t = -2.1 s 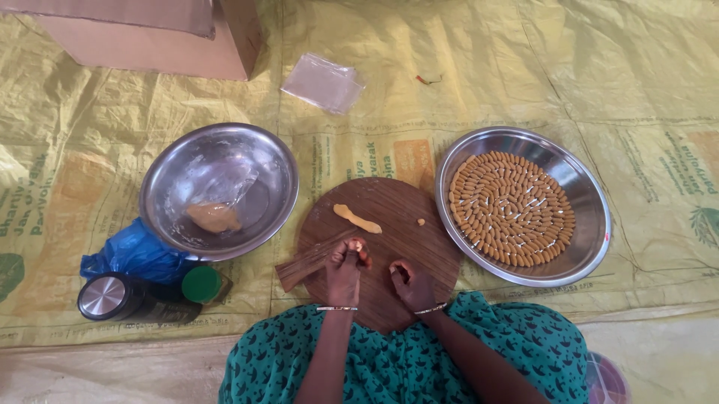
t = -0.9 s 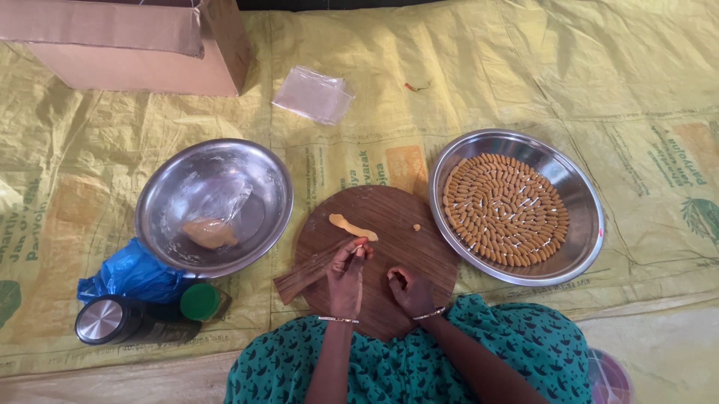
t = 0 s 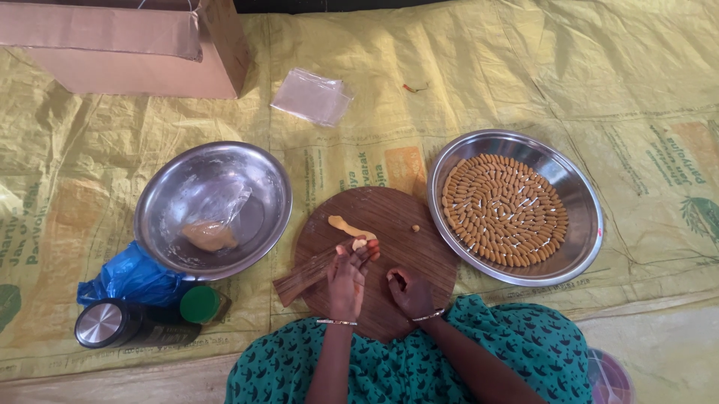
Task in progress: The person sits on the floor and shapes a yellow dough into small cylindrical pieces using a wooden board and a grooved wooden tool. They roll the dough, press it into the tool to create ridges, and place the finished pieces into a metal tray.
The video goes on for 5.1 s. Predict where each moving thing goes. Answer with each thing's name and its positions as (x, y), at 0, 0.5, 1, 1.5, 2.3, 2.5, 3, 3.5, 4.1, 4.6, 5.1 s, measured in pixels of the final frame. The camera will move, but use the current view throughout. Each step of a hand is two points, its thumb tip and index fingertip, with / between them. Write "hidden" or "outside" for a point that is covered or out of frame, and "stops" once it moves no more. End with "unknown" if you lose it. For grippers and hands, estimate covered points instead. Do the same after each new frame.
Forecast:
small yellow dough ball: (359, 242) (352, 253) (364, 252) (358, 260) hidden hidden hidden hidden hidden hidden hidden
left hand: (344, 248)/(362, 241) (348, 249)/(357, 251) (365, 252)/(366, 250) (351, 248)/(362, 258) (346, 266)/(366, 241) (359, 269)/(386, 242) (337, 266)/(364, 244) (312, 269)/(339, 243) (334, 268)/(355, 256) (323, 267)/(349, 249) (343, 259)/(324, 234)
right hand: (389, 278)/(390, 273) (389, 278)/(389, 273) (389, 279)/(390, 274) (390, 279)/(391, 274) (338, 285)/(338, 243) (329, 293)/(345, 250) (343, 283)/(351, 242) (322, 300)/(317, 261) (343, 267)/(351, 236) (337, 280)/(336, 243) (360, 279)/(347, 268)

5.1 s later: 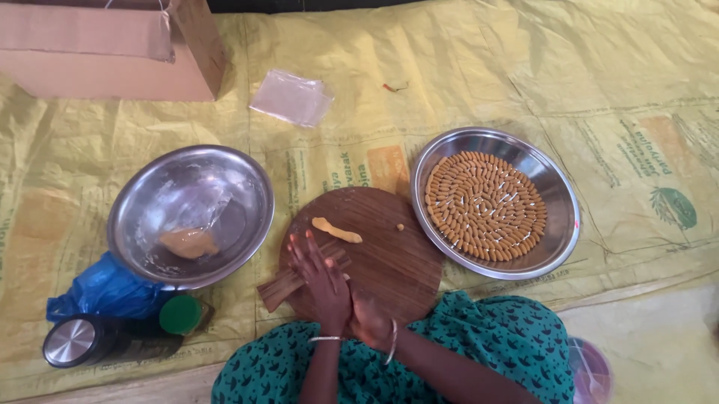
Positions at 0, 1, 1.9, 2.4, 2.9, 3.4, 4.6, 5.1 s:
small yellow dough ball: hidden hidden hidden (386, 277) (370, 271) hidden hidden hidden
left hand: (329, 262)/(309, 237) (323, 261)/(323, 244) (352, 263)/(352, 248) (357, 263)/(353, 243) (364, 269)/(373, 255) (312, 285)/(337, 246) (307, 269)/(341, 239) (319, 269)/(349, 243)
right hand: (347, 281)/(334, 270) (376, 231)/(371, 224) (358, 245)/(357, 237) (383, 277)/(381, 273) (371, 269)/(368, 263) (302, 313)/(295, 269) (321, 302)/(321, 261) (323, 281)/(326, 245)

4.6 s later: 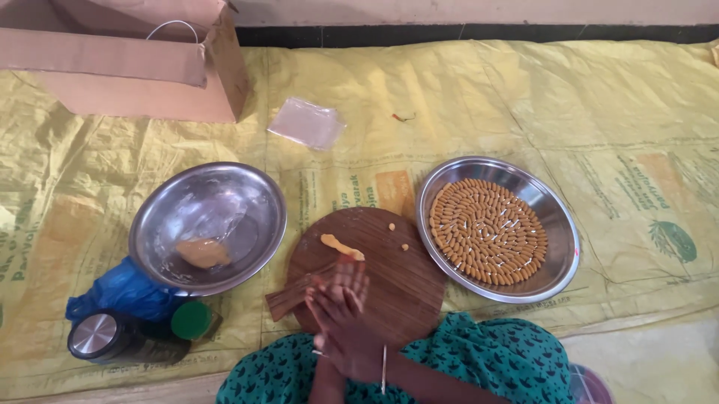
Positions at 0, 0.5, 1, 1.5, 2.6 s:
left hand: (313, 285)/(347, 257) (325, 285)/(355, 261) (334, 283)/(358, 265) (327, 286)/(352, 266) (373, 271)/(357, 238)
right hand: (325, 318)/(327, 277) (328, 297)/(333, 262) (334, 286)/(333, 252) (334, 297)/(328, 265) (381, 310)/(365, 298)

